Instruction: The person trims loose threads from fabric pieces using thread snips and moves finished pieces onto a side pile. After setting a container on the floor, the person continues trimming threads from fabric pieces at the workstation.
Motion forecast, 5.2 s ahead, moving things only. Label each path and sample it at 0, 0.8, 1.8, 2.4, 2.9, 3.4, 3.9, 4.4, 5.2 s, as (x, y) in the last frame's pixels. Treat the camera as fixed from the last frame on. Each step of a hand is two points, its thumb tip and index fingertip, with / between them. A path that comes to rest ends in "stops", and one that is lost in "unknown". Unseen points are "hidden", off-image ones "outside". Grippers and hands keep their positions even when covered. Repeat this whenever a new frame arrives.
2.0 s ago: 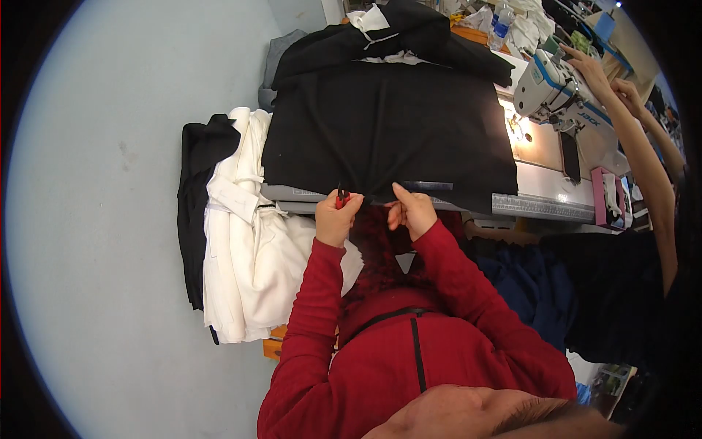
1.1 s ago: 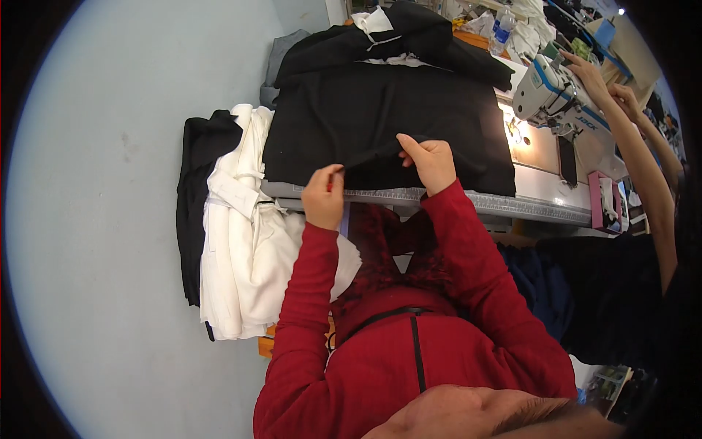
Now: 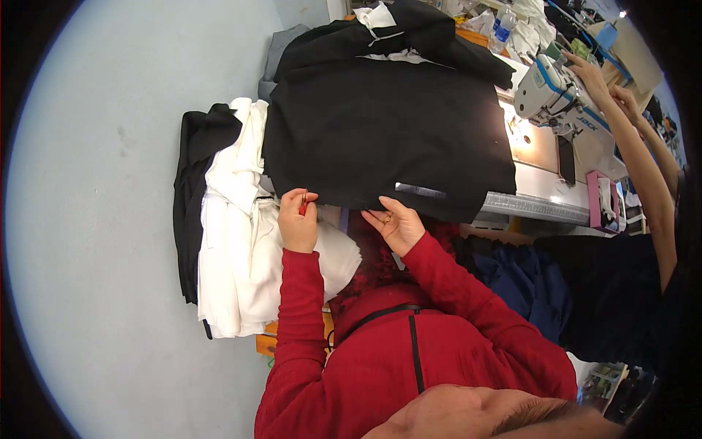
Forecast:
red thread snips: (303, 205) (364, 223) (365, 220) (367, 219) (321, 207) (316, 203) (301, 212) (332, 233) (340, 224)
black fabric piece: (389, 137) (383, 138) (384, 139) (384, 138) (381, 132) (382, 136) (383, 141) (380, 140) (373, 140)
left hand: (310, 202)/(311, 196) (372, 228)/(373, 229) (371, 222)/(375, 223) (374, 223)/(379, 224) (337, 196)/(340, 203) (342, 195)/(332, 207) (325, 204)/(320, 211) (333, 238)/(336, 231) (344, 229)/(351, 233)
right hand: (386, 200)/(380, 199) (379, 205)/(373, 205) (381, 207)/(375, 209) (383, 207)/(379, 208) (438, 183)/(437, 186) (429, 199)/(422, 198) (355, 196)/(346, 201) (351, 203)/(346, 208) (351, 209)/(345, 213)

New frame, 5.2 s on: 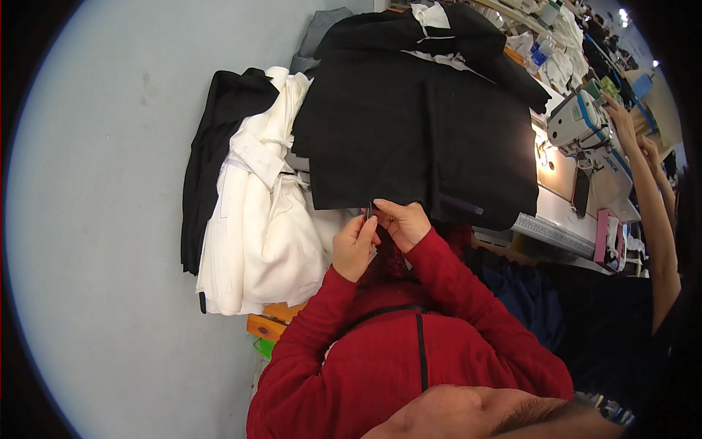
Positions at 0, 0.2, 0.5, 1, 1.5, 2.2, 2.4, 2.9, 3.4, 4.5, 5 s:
red thread snips: (367, 214) (368, 213) (369, 213) (374, 214) (373, 213) (375, 212) (376, 213) (376, 213) (375, 215) hidden (33, 128)
black fabric piece: (417, 136) (417, 136) (419, 137) (420, 138) (421, 138) (421, 138) (422, 138) (423, 138) (423, 138) (271, 243) (144, 259)
small metal ruler: (461, 205) (461, 205) (461, 205) (461, 205) (461, 205) (461, 205) (461, 205) (461, 205) (461, 205) (461, 205) (511, 172)
left hand: (372, 220)/(377, 225) (373, 219)/(378, 220) (375, 219)/(380, 220) (377, 220)/(382, 225) (377, 218)/(384, 223) (377, 218)/(385, 228) (377, 217)/(386, 230) (378, 216)/(386, 235) (376, 220)/(386, 224) (105, 294)/(98, 250) (48, 118)/(40, 112)
right hand: (382, 201)/(375, 204) (383, 201)/(378, 205) (385, 201)/(379, 204) (386, 201)/(381, 206) (389, 201)/(383, 206) (390, 203)/(383, 207) (390, 203)/(384, 207) (391, 204)/(385, 207) (393, 204)/(387, 207) (489, 203)/(495, 189) (489, 185)/(494, 172)

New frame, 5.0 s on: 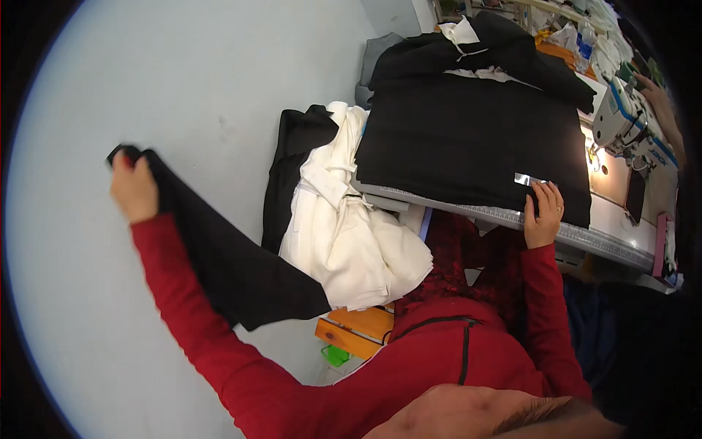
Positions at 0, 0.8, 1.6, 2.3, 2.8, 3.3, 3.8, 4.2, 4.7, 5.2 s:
red thread snips: (127, 160) (319, 104) (316, 228) (264, 194) (282, 147) (298, 111) (310, 101) (494, 181) (498, 190) (497, 191)
black fabric piece: (225, 258) (317, 212) (307, 186) (306, 160) (328, 132) (314, 121) (318, 122) (307, 154) stops
left hand: (141, 154)/(132, 150) (312, 115)/(316, 100) (320, 235)/(313, 211) (271, 205)/(270, 184) (312, 120)/(306, 117) (300, 114)/(300, 110) (312, 103)/(311, 95) (496, 185)/(499, 172) (500, 189)/(500, 185) (496, 190)/(499, 186)

